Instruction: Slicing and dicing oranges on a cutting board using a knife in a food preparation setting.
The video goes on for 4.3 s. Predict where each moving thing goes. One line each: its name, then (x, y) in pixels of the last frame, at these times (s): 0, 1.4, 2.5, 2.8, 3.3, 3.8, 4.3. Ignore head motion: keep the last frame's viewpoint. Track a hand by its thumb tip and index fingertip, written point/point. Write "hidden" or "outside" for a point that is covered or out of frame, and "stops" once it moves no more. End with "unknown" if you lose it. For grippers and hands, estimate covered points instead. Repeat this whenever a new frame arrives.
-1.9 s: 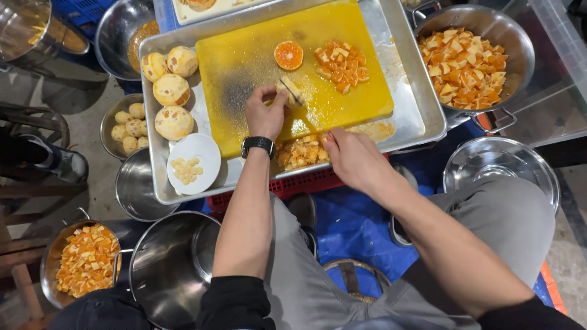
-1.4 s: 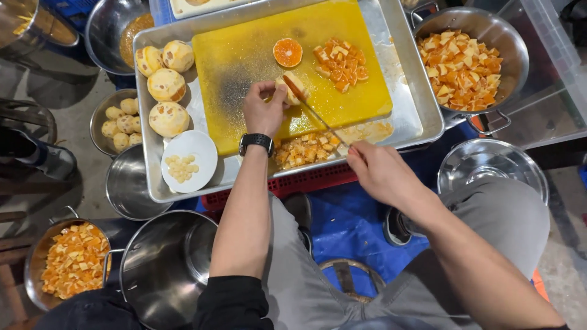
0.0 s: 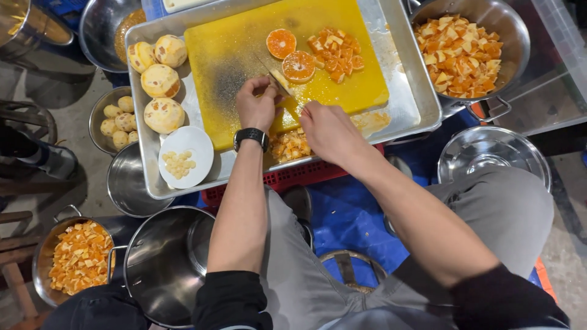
knife with red handle: (293, 98) (308, 122) (351, 112) (377, 102) (378, 110) (375, 107) (377, 122)
peeled orange cut into rounds: (279, 82) (285, 83) (293, 82) (291, 81) (278, 107) (206, 22) outside
round orange end slice: hidden hidden (262, 49) (282, 29) stops
left hand: (273, 86)/(268, 81) (274, 86)/(269, 84) (258, 59)/(249, 45) (292, 88)/(295, 34) (280, 116)/(280, 97) (218, 22)/(203, 16) outside
right hand: (303, 115)/(309, 127) (317, 138)/(322, 146) (366, 129)/(364, 131) (390, 119)/(391, 125) (392, 128)/(395, 134) (391, 125)/(389, 122) (390, 139)/(389, 133)

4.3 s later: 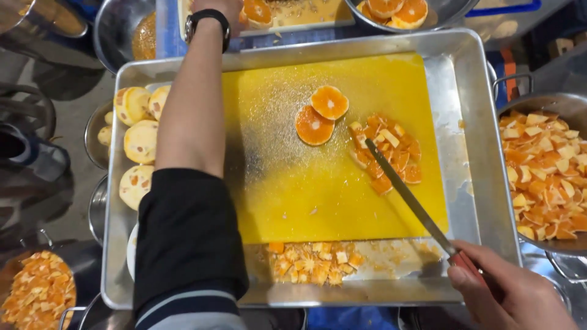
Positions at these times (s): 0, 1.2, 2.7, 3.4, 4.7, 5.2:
knife with red handle: (439, 238) (404, 259) (382, 241) (369, 241) (357, 239) (364, 258)
peeled orange cut into rounds: (255, 13) (268, 21) stops
round orange end slice: (329, 102) (285, 142) (325, 179) (333, 179) (339, 174) (339, 165)
left hand: (255, 13)/(246, 18) (276, 140)/(270, 136) (320, 170)/(311, 164) (328, 184)/(317, 157) (329, 177)/(326, 164) (326, 171)/(327, 158)
right hand: (457, 275)/(453, 257) (414, 283)/(409, 266) (391, 267)/(388, 260) (375, 269)/(375, 257) (364, 266)/(366, 260) (385, 301)/(386, 295)

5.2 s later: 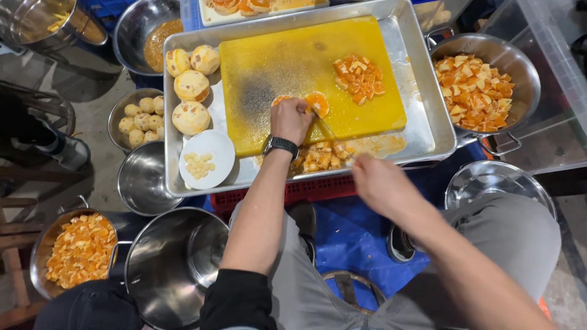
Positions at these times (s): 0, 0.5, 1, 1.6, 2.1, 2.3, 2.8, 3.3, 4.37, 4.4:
knife with red handle: (338, 148) (380, 168) (370, 137) (351, 134) (351, 135) (360, 135) (336, 118) (377, 129) (323, 141) (323, 141)
round orange end slice: (282, 103) (282, 103) (282, 103) (282, 103) (282, 103) (282, 103) (282, 103) (282, 103) (291, 111) (291, 111)
round orange end slice: (316, 104) (317, 112) (325, 98) (323, 103) (324, 99) (323, 98) (328, 100) (317, 103) hidden hidden
left hand: (307, 117)/(307, 108) (307, 113)/(319, 106) (322, 112)/(317, 88) (324, 115)/(317, 96) (321, 109)/(317, 97) (323, 111)/(317, 98) (321, 114)/(316, 104) (323, 116)/(312, 99) (288, 110)/(278, 104) (288, 110)/(277, 103)
right hand: (354, 170)/(357, 177) (391, 189)/(390, 193) (372, 149)/(373, 158) (353, 149)/(356, 155) (357, 147)/(358, 158) (368, 152)/(368, 163) (341, 130)/(344, 138) (383, 142)/(384, 147) (331, 157)/(331, 159) (330, 157)/(329, 159)

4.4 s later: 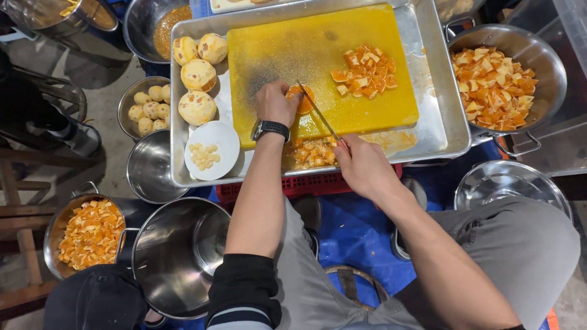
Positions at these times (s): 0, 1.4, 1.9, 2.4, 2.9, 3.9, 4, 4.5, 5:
knife with red handle: (333, 131) (311, 115) (376, 164) (351, 132) (340, 128) (335, 127) (327, 114) (345, 130) (410, 95)
round orange end slice: (301, 99) (305, 95) (305, 100) (315, 99) (314, 93) (318, 90) (318, 90) (317, 92) hidden
left hand: (298, 98)/(287, 92) (292, 96)/(290, 92) (285, 108)/(304, 86) (317, 114)/(307, 97) (316, 106)/(309, 86) (313, 106)/(307, 92) (312, 106)/(306, 92) (315, 112)/(305, 86) (338, 64)/(317, 47)
right hand: (341, 148)/(339, 150) (316, 125)/(324, 134) (386, 182)/(388, 191) (357, 146)/(356, 156) (347, 142)/(347, 152) (343, 142)/(344, 149) (334, 127)/(335, 136) (356, 143)/(355, 147) (403, 112)/(402, 115)

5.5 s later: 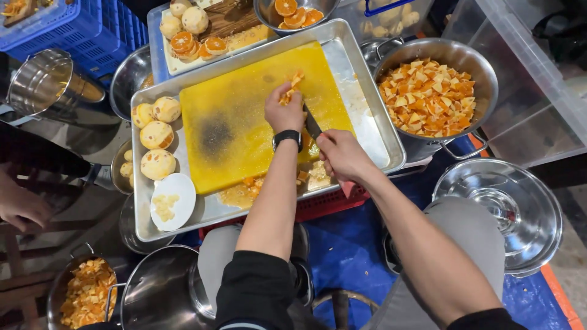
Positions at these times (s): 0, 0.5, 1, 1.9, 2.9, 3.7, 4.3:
knife with red handle: (316, 134) (324, 112) (453, 108) (388, 116) (341, 130) (417, 114) (386, 137)
pile of diced orange: (292, 92) (294, 67) (434, 78) hidden hidden hidden hidden
few leftover orange chunks: hidden (299, 128) (299, 128) (299, 132) (311, 73) hidden hidden
left hand: (297, 94)/(289, 85) (297, 57)/(290, 44) (423, 65)/(415, 60) (315, 153)/(309, 107) (317, 63)/(311, 53) (337, 101)/(339, 82) (342, 94)/(343, 86)
right hand: (322, 140)/(317, 152) (328, 120)/(324, 129) (452, 122)/(446, 130) (385, 126)/(388, 121) (347, 137)/(339, 139) (430, 132)/(420, 142) (405, 146)/(400, 163)

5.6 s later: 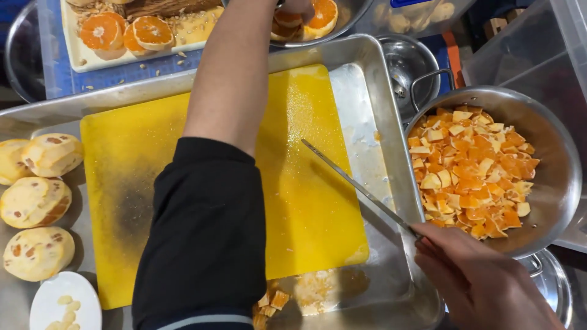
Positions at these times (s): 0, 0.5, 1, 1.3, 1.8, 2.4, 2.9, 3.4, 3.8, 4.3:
knife with red handle: (394, 217) (392, 216) (405, 205) (400, 228) (344, 260) (350, 287) (353, 294) (352, 290) (355, 291) (370, 261)
thick peeled orange half: hidden hidden (274, 10) (212, 138) (244, 198) (280, 181) (273, 182) (263, 186) (213, 183) (284, 170)
peeled orange round: hidden hidden hidden (203, 155) (186, 181) stops
peeled orange round: hidden hidden hidden (203, 164) (180, 200) stops
right hand: (425, 263)/(418, 231) (423, 269)/(421, 234) (426, 253)/(424, 222) (415, 269)/(413, 240) (348, 288)/(347, 271) (363, 310)/(354, 312) (365, 312)/(357, 327) (365, 320)/(357, 311) (380, 322)/(377, 305) (375, 291)/(375, 267)

